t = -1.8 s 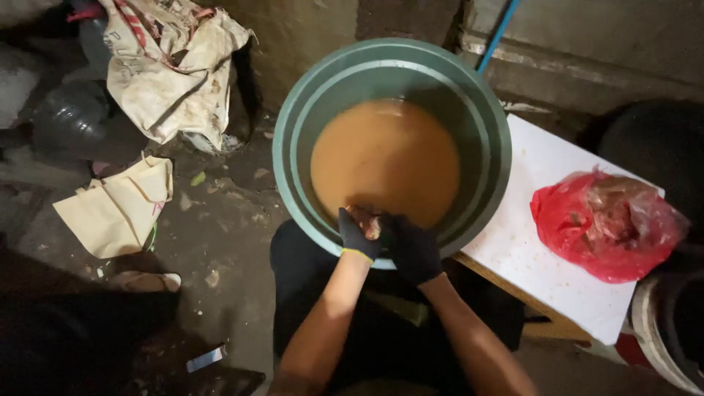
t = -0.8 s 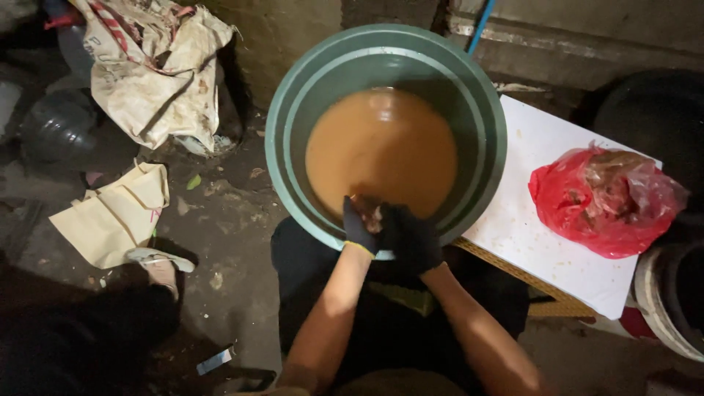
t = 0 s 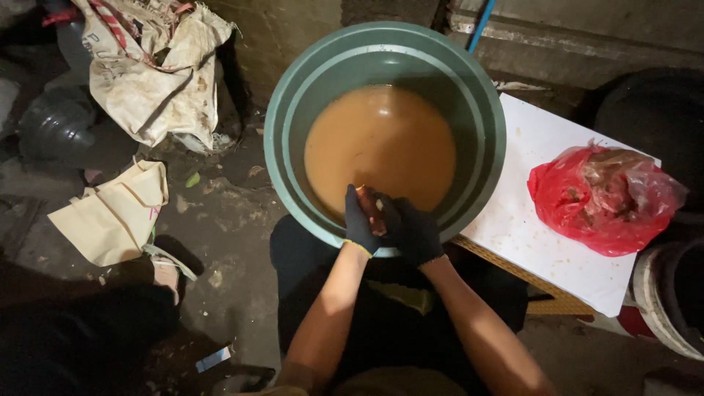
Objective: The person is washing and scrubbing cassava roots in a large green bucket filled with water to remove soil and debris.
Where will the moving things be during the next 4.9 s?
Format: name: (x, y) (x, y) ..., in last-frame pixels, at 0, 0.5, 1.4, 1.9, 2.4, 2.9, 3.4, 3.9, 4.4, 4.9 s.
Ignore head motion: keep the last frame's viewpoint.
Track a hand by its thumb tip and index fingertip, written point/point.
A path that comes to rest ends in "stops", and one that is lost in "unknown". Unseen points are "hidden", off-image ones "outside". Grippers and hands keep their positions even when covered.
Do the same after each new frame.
reddish-brown cassava root: (370, 210) (371, 208) (382, 207) (377, 204) (399, 209) (376, 205) (375, 199) (374, 194) (374, 193) (381, 201)
small scrub brush: (380, 205) (383, 219) hidden hidden (407, 187) hidden hidden hidden hidden hidden
left hand: (353, 186)/(370, 192) (354, 185)/(364, 195) (376, 183)/(383, 194) (366, 179)/(379, 185) (399, 201)/(397, 195) (362, 187)/(378, 196) (384, 178)/(375, 175) (381, 193)/(372, 190) (380, 190)/(370, 190) (378, 202)/(371, 194)
right hand: (391, 220)/(392, 195) (383, 214)/(392, 197) (395, 209)/(402, 189) (401, 210)/(406, 187) (403, 204)/(405, 179) (401, 220)/(406, 192) (395, 220)/(406, 195) (418, 227)/(418, 225) (387, 207)/(395, 190) (389, 207)/(399, 189)

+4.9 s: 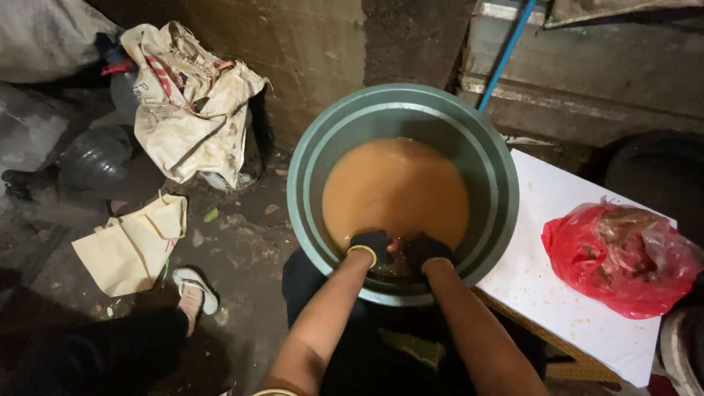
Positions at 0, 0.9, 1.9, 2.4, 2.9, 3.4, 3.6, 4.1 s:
reddish-brown cassava root: (393, 246) hidden (391, 233) (390, 235) (392, 231) (390, 230) (407, 244) (405, 243)
left hand: (390, 248)/(383, 239) (394, 255)/(387, 241) (394, 244)/(393, 236) (404, 241)/(395, 228) (407, 241)/(400, 222) (401, 244)/(389, 225) (417, 250)/(410, 234) (411, 250)/(406, 234)
right hand: (401, 253)/(411, 236) (404, 246)/(413, 230) (397, 221)/(397, 213) (396, 228)/(403, 218) (394, 218)/(400, 216) (391, 222)/(399, 217) (393, 230)/(405, 219) (397, 222)/(406, 221)

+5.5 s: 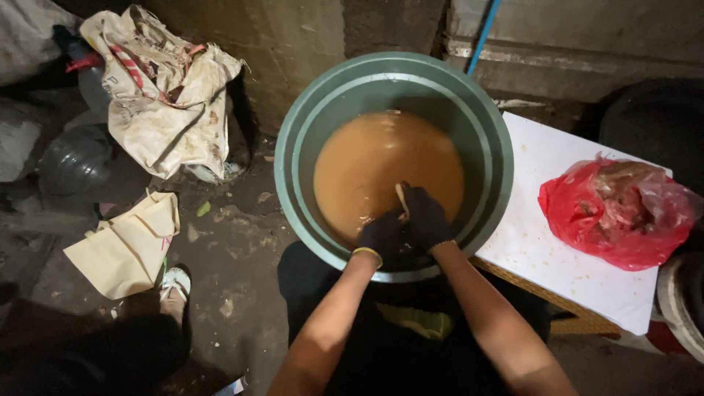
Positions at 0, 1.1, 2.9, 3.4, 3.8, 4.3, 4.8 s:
reddish-brown cassava root: (401, 218) (358, 201) (394, 239) (395, 235) (388, 235) (400, 228) (404, 227)
small scrub brush: (401, 197) (374, 208) (401, 218) (401, 219) (404, 217) (408, 214) (412, 211)
left hand: (412, 235)/(406, 213) (348, 184)/(355, 186) (378, 228)/(398, 213) (375, 219)/(386, 206) (397, 232)/(379, 213) (415, 251)/(398, 215) (407, 230)/(406, 226)
right hand: (397, 215)/(401, 184) (374, 223)/(377, 198) (410, 206)/(415, 199) (415, 197)/(418, 200) (404, 230)/(409, 215) (394, 248)/(403, 226) (416, 209)/(421, 201)

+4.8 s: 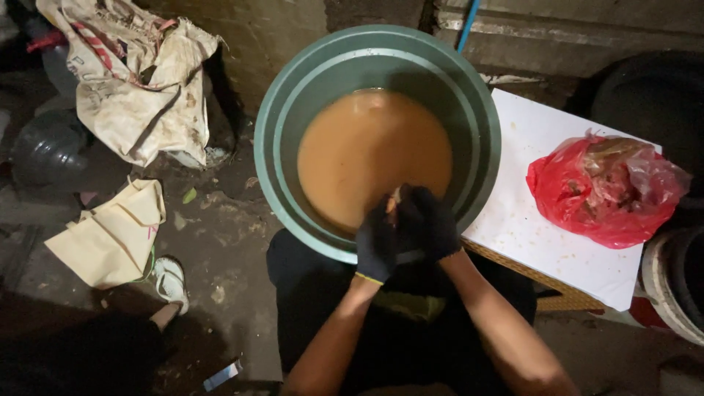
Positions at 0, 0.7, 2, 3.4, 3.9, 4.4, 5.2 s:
reddish-brown cassava root: (392, 210) (386, 210) (392, 208) (380, 207) (368, 202) (391, 211) (381, 199)
small scrub brush: (399, 194) hidden hidden hidden hidden (401, 183) (382, 224)
left hand: (395, 213)/(394, 209) (390, 209)/(387, 206) (395, 217)/(390, 192) (393, 212)/(375, 181) (339, 179)/(369, 172) (363, 189)/(391, 185) (390, 217)/(385, 182)
right hand: (403, 192)/(409, 183) (399, 220)/(406, 189) (401, 219)/(402, 191) (379, 193)/(390, 191) (408, 215)/(410, 191) (390, 194)/(401, 184) (389, 220)/(388, 221)

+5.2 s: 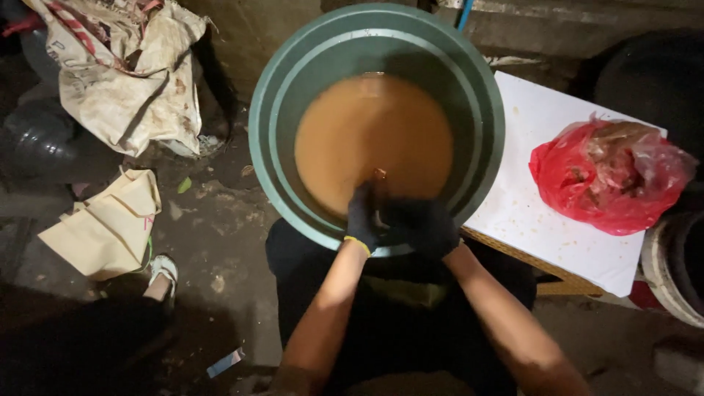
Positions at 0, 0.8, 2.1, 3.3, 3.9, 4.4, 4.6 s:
reddish-brown cassava root: (380, 191) (389, 206) (382, 184) (363, 186) (368, 188) (366, 174) (369, 182)
small scrub brush: (381, 219) (403, 179) (377, 213) (389, 190) (385, 186) (388, 170) (386, 169)
left hand: (388, 209)/(383, 174) (389, 192)/(396, 187) (380, 187)/(384, 176) (377, 183)/(358, 190) (370, 201)/(358, 192) (371, 186)/(360, 182) (368, 190)/(362, 188)
right hand: (388, 215)/(387, 215) (394, 190)/(413, 184) (400, 185)/(415, 187) (380, 195)/(392, 185) (371, 189)/(386, 180) (377, 166)/(389, 177) (377, 160)/(388, 172)

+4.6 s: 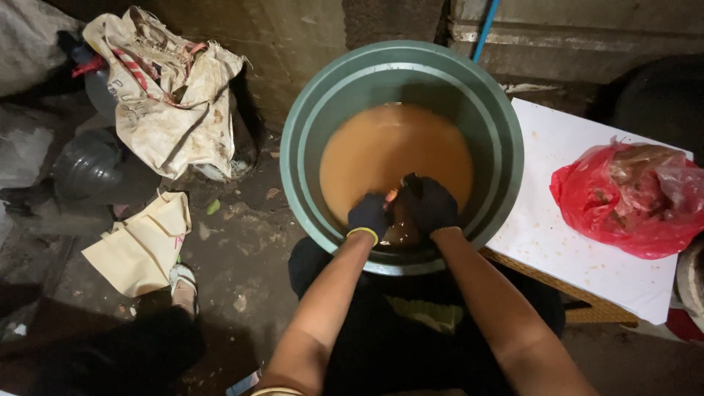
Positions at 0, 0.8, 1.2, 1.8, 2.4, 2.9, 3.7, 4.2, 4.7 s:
reddish-brown cassava root: (391, 198) (388, 207) (389, 208) (395, 213) (396, 214) (394, 214) (394, 213) (394, 208) (388, 197)
left hand: (389, 206)/(383, 204) (398, 203)/(385, 207) (399, 204)/(383, 211) (396, 220)/(383, 209) (395, 218)/(384, 211) (392, 224)/(381, 209) (387, 215)/(378, 207) (397, 218)/(383, 209) (392, 202)/(379, 195)

